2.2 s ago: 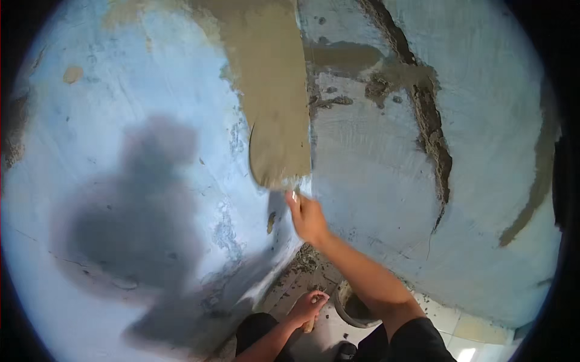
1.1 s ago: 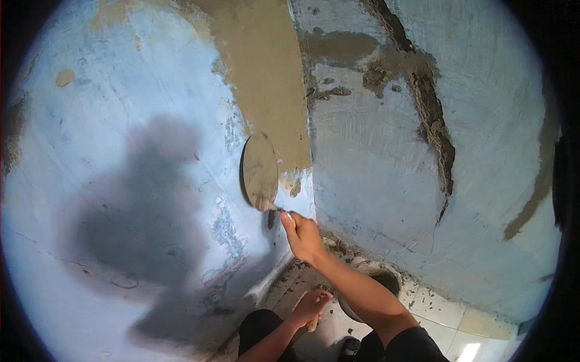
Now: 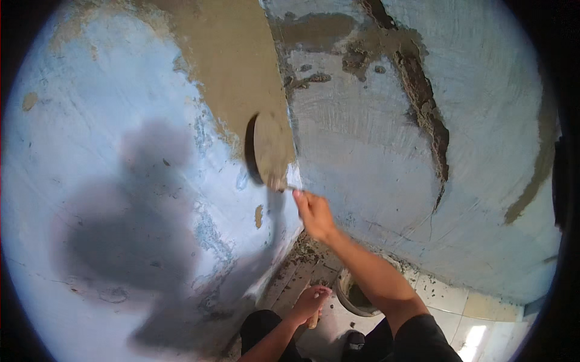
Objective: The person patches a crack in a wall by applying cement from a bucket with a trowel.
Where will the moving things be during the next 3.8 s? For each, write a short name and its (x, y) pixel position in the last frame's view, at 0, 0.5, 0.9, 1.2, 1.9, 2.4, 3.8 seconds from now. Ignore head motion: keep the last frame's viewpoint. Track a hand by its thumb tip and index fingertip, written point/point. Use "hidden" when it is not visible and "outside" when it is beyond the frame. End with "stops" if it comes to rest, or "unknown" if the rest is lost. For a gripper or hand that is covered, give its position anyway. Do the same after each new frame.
large oval-bladed trowel: (271, 154) (281, 166) (288, 140) (299, 144) (298, 159) (279, 123) (261, 152)
small pointed trowel with wooden handle: (314, 315) (312, 316) (314, 315) (313, 317) (315, 316) (311, 318) (301, 300)
left hand: (329, 294)/(331, 294) (325, 294)/(327, 295) (327, 293)/(328, 295) (326, 295)/(327, 297) (328, 293)/(331, 295) (324, 295)/(326, 296) (312, 281)/(315, 279)
right hand: (295, 193)/(302, 211) (301, 199)/(309, 214) (303, 171)/(312, 189) (315, 178)/(325, 198) (316, 188)/(326, 207) (305, 153)/(318, 176) (288, 186)/(302, 206)

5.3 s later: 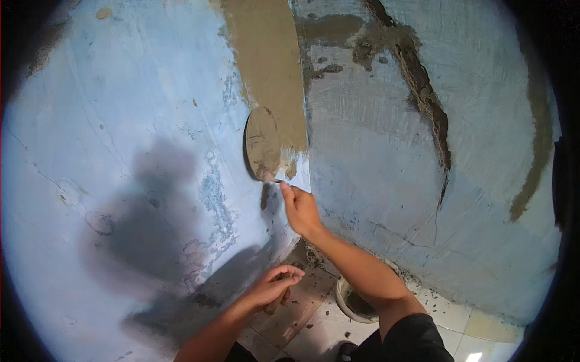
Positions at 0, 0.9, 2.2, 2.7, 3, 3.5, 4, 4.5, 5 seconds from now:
large oval-bladed trowel: (263, 148) (295, 107) (336, 226) (332, 237) (339, 251) (327, 275) (302, 252) (312, 246) (318, 240)
small pointed trowel with wooden handle: (284, 294) (289, 285) (326, 259) (302, 253) (286, 239) (295, 248) (277, 253) (280, 254) (282, 252)
left hand: (297, 278)/(302, 275) (307, 269)/(312, 266) (322, 284)/(317, 272) (301, 263)/(297, 257) (289, 250)/(283, 244) (300, 258)/(292, 250) (280, 266)/(273, 257) (282, 268)/(274, 259) (286, 264)/(279, 255)
right hand: (284, 184)/(291, 202) (305, 138)/(307, 163) (362, 260)/(363, 268) (361, 266)/(371, 271) (370, 270)/(378, 271) (304, 285)/(304, 290) (290, 267)/(290, 270) (300, 259)/(304, 260) (311, 257)/(311, 263)

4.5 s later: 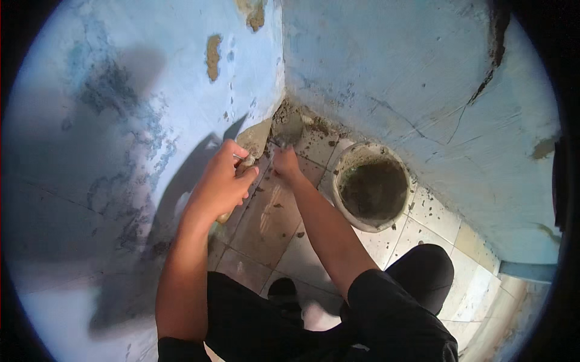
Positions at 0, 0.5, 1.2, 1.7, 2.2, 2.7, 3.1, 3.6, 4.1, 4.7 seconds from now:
large oval-bladed trowel: (287, 129) (297, 121) (355, 180) (371, 183) (388, 200) (393, 185) (405, 185) (430, 232) (440, 266) (441, 269)
small pointed trowel with wooden handle: (251, 151) (252, 146) (272, 148) (355, 148) (360, 192) (355, 184) (322, 183) (361, 193) (424, 225) (443, 236)
round cement bucket: (372, 187) (372, 187) (372, 187) (372, 187) (372, 187) (372, 187) (367, 184) (396, 195) (428, 249) (434, 267)
left hand: (257, 172)/(242, 160) (262, 165)/(249, 152) (279, 170)/(262, 152) (352, 169)/(339, 152) (354, 202)/(350, 194) (353, 201)/(347, 188) (340, 194)/(320, 183) (377, 195)/(372, 176) (428, 236)/(431, 219) (437, 256)/(442, 240)
right hand: (274, 148)/(279, 149) (290, 144)/(290, 152) (333, 213)/(319, 222) (368, 214)/(352, 227) (399, 235)/(393, 245) (405, 231)/(409, 226) (413, 227)/(417, 223) (425, 270)/(430, 267) (427, 299)/(428, 297) (431, 296)/(433, 294)

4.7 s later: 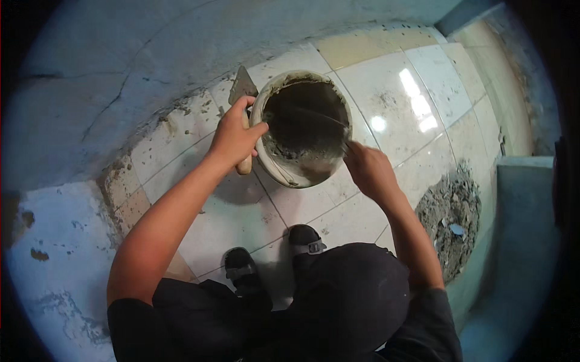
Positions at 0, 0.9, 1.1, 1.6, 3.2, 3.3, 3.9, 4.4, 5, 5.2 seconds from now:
large oval-bladed trowel: (319, 119) (316, 140) (329, 123) (324, 112) (298, 138) (298, 141) (292, 130) (296, 138) (299, 151) (285, 137)
small pointed trowel with wooden handle: (243, 104) (271, 94) (264, 94) (270, 95) (243, 108) (243, 108) (244, 102) (237, 111) (233, 114) (247, 109)
round cement bucket: (302, 129) (317, 129) (314, 126) (318, 128) (303, 128) (302, 127) (301, 133) (295, 140) (294, 139) (303, 143)
left hand: (266, 127)/(256, 105) (289, 119)/(284, 102) (287, 117)/(281, 100) (293, 119)/(285, 100) (267, 128)/(258, 112) (267, 127)/(258, 111) (264, 129)/(258, 109) (258, 132)/(252, 113) (254, 135)/(247, 116) (268, 136)/(263, 115)
right hand: (347, 157)/(350, 149) (352, 164)/(348, 159) (357, 158)/(356, 154) (353, 142)/(352, 144) (334, 172)/(329, 156) (336, 174)/(330, 160) (326, 160)/(322, 147) (340, 161)/(332, 152) (338, 175)/(328, 163) (318, 169)/(311, 156)

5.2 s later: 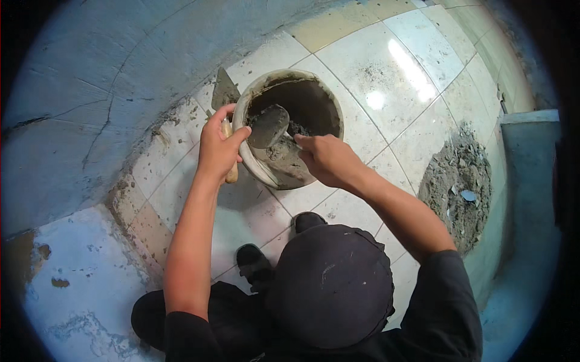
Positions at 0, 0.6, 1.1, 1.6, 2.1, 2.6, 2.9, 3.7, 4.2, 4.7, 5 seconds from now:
large oval-bladed trowel: (269, 127) (286, 116) (298, 140) (296, 108) (315, 140) (289, 116) (312, 136) (299, 133) (305, 140) (266, 126) (288, 135)
small pointed trowel with wooden handle: (226, 107) (220, 107) (219, 106) (228, 100) (228, 101) (230, 98) (222, 107) (220, 107) (243, 105) (186, 120) (200, 112)
round cement bucket: (288, 129) (277, 127) (274, 126) (279, 127) (277, 130) (277, 129) (269, 132) (270, 130) (288, 136) (235, 125) (245, 124)
left hand: (250, 129)/(243, 110) (249, 126)/(238, 108) (250, 122)/(238, 107) (259, 122)/(248, 105) (260, 123)/(250, 105) (260, 120)/(249, 102) (253, 124)/(240, 107) (254, 124)/(242, 110) (269, 128)/(260, 108) (215, 124)/(201, 114) (226, 123)/(214, 110)
right hand: (308, 153)/(300, 142) (318, 145)/(319, 138) (335, 168)/(342, 173) (324, 142)/(328, 141) (353, 158)/(355, 156) (325, 141)/(327, 138) (353, 156)/(352, 150) (332, 153)/(336, 151) (338, 153)/(340, 150) (300, 143)/(303, 142) (321, 139)/(323, 137)

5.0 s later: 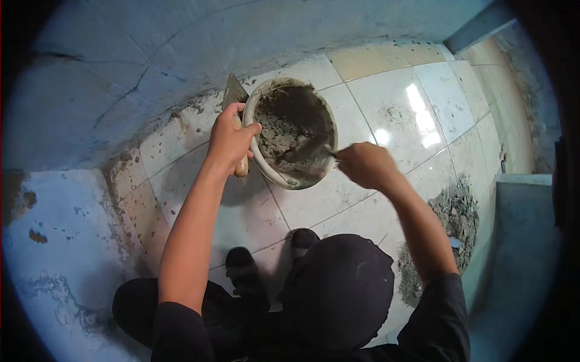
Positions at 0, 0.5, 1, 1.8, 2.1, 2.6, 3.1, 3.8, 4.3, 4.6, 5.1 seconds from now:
large oval-bladed trowel: (310, 153) (293, 131) (313, 150) (298, 117) (284, 121) (290, 116) (257, 110) (202, 117) (247, 145) (236, 134) (240, 131)
small pointed trowel with wooden handle: (236, 108) (236, 106) (217, 123) (253, 187) (277, 201) (282, 191) (291, 183) (300, 142) (307, 120) (294, 142) (273, 138)
round cement bucket: (290, 133) (295, 136) (279, 141) (254, 157) stops
left hand: (259, 126)/(249, 110) (261, 128)/(252, 114) (242, 132)/(227, 122) (285, 180)/(278, 169) (313, 176)/(303, 172) (309, 175)/(307, 167) (285, 153)/(288, 159) (222, 149)/(233, 166) (228, 184)/(229, 185) (228, 179)/(230, 175) (233, 176)/(239, 170)
right hand: (340, 164)/(341, 162) (320, 158)/(321, 157) (346, 183)/(348, 173) (299, 184)/(301, 171) (292, 188)/(294, 173) (292, 188)/(301, 170) (274, 200)/(280, 172) (317, 177)/(318, 176) (325, 154)/(330, 147) (318, 166)/(322, 161) (297, 166)/(300, 162)

